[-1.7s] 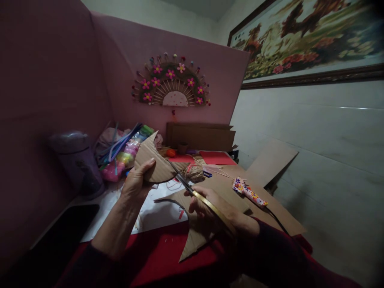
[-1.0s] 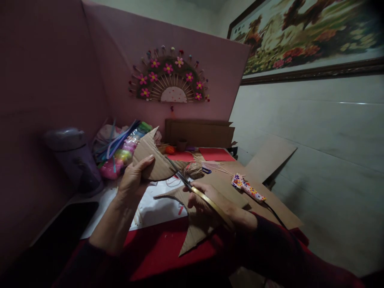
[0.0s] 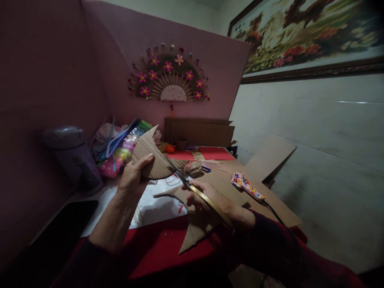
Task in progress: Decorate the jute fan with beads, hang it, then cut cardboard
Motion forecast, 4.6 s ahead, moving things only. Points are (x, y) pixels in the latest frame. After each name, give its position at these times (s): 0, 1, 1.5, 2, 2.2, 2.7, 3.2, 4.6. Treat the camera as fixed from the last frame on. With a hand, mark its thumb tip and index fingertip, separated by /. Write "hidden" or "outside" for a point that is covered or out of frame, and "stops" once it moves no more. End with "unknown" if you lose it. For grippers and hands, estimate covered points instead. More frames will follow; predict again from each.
gold-handled scissors: (191, 187) (191, 190) (200, 189) (211, 231) (236, 237) (207, 178) (198, 181) (195, 197)
semicircular cardboard piece: (152, 158) (154, 159) (142, 155) (139, 153) (136, 152) (119, 150) (137, 151) (153, 158)
cardboard sheet with curved cutout: (202, 218) (202, 218) (202, 218) (206, 200) (214, 202) (200, 158) stops
left hand: (153, 156)/(151, 150) (156, 156)/(151, 149) (144, 152)/(141, 144) (138, 151)/(133, 143) (136, 149)/(132, 143) (122, 148)/(109, 145) (134, 148)/(130, 140) (152, 154)/(147, 147)
right hand: (186, 194)/(183, 194) (183, 201)/(185, 196) (194, 204)/(195, 197) (219, 222)/(211, 219) (240, 223)/(226, 222) (215, 173)/(208, 171) (196, 194)/(198, 182) (193, 207)/(189, 204)

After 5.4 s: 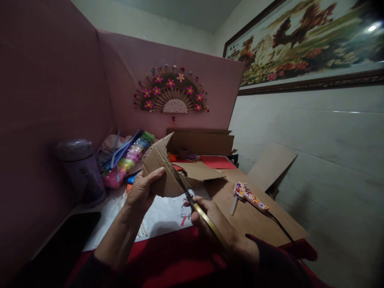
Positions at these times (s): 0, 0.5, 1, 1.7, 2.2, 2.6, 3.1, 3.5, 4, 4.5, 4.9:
gold-handled scissors: (194, 205) (193, 205) (192, 204) (195, 205) (196, 202) (196, 203) (196, 202) (201, 223) (204, 194) (210, 190) (208, 192)
semicircular cardboard piece: (163, 171) (165, 172) (167, 175) (170, 178) (174, 182) (175, 181) (175, 181) (164, 172) (177, 179) (183, 181) (177, 189)
left hand: (164, 169)/(161, 161) (167, 171)/(164, 164) (169, 172)/(166, 163) (172, 175)/(170, 165) (178, 178)/(175, 167) (179, 178)/(176, 167) (179, 179)/(177, 170) (160, 169)/(159, 162) (177, 176)/(173, 170) (176, 174)/(185, 174) (178, 176)/(176, 173)
right hand: (187, 216)/(185, 206) (186, 214)/(185, 211) (186, 214)/(185, 208) (187, 214)/(186, 211) (192, 211)/(188, 215) (187, 210)/(187, 216) (188, 203)/(192, 217) (197, 237)/(201, 239) (192, 198)/(202, 189) (197, 193)/(199, 193) (195, 199)/(204, 190)

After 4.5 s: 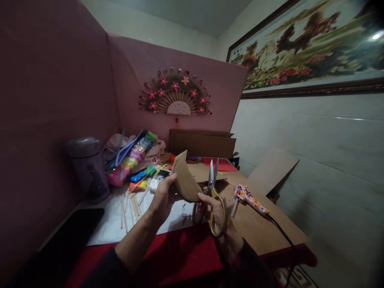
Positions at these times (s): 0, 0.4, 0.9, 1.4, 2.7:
gold-handled scissors: (212, 190) (210, 192) (214, 192) (222, 218) (204, 211)
semicircular cardboard piece: (186, 181) (179, 189) (176, 184) (171, 181) (180, 197)
left hand: (180, 174)/(188, 174) (182, 175)/(179, 172) (174, 173)/(171, 170) (168, 171)/(167, 167) (182, 180)/(183, 172)
right hand: (199, 193)/(200, 193) (197, 198)/(206, 190) (205, 195)/(210, 192) (226, 225)/(216, 222) (198, 228)/(198, 222)

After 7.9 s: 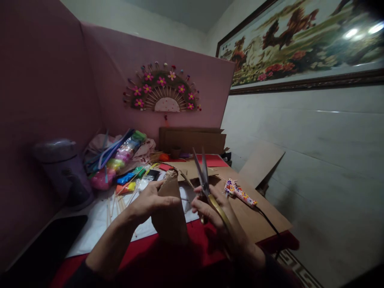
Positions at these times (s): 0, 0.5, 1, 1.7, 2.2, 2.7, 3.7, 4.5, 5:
gold-handled scissors: (207, 192) (196, 177) (210, 170) (211, 167) (214, 168) (206, 180) (188, 208) (184, 200) (184, 201)
semicircular cardboard piece: (170, 212) (173, 210) (178, 180) (186, 178) (187, 178) (173, 183) (145, 173) stops
narrow pointed cardboard offcut: (188, 182) (201, 183) (213, 184) stops
left hand: (180, 200)/(180, 193) (183, 204)/(183, 198) (179, 186)/(178, 177) (180, 200)/(185, 179) (177, 187)/(184, 183) (176, 184)/(178, 182) (151, 171)/(148, 169) (153, 169)/(150, 167) (153, 169)/(150, 167)
right hand: (195, 200)/(196, 193) (185, 189)/(190, 175) (203, 172)/(199, 169) (204, 177)/(202, 168) (204, 178)/(202, 169) unknown

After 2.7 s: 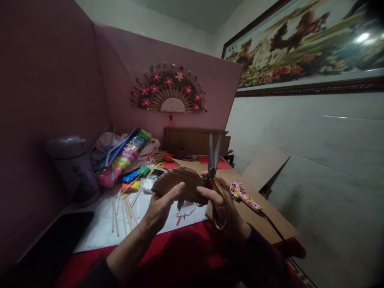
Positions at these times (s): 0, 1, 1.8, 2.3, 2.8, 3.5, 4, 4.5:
gold-handled scissors: (214, 181) (195, 209) (191, 201) (192, 202) (192, 203) (196, 201) (197, 204) (199, 201)
semicircular cardboard piece: (180, 183) (152, 172) (153, 171) (152, 171) (153, 171) (159, 172) stops
left hand: (183, 184)/(185, 182) (158, 170)/(155, 168) (161, 169)/(158, 167) (161, 169)/(158, 166) (161, 170)/(158, 168) (168, 173)/(165, 176) (169, 174)/(165, 176) (163, 172)/(162, 167)

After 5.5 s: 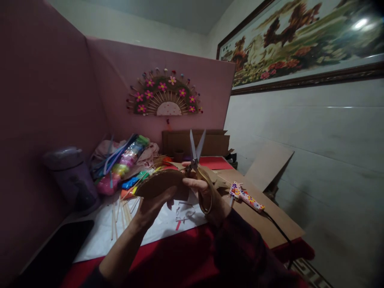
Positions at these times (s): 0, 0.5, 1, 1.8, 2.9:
gold-handled scissors: (196, 166) (194, 175) (195, 178) stops
semicircular cardboard piece: (163, 184) (168, 188) (172, 188) (175, 191) (177, 193)
left hand: (176, 188)/(175, 196) (180, 190)/(181, 197) (176, 184)/(178, 190) (162, 180)/(165, 189) (162, 182)/(166, 185)
right hand: (186, 180)/(185, 166) (184, 189)/(185, 177) (185, 186)/(185, 179) (184, 188)/(187, 181) (186, 189)/(186, 183)

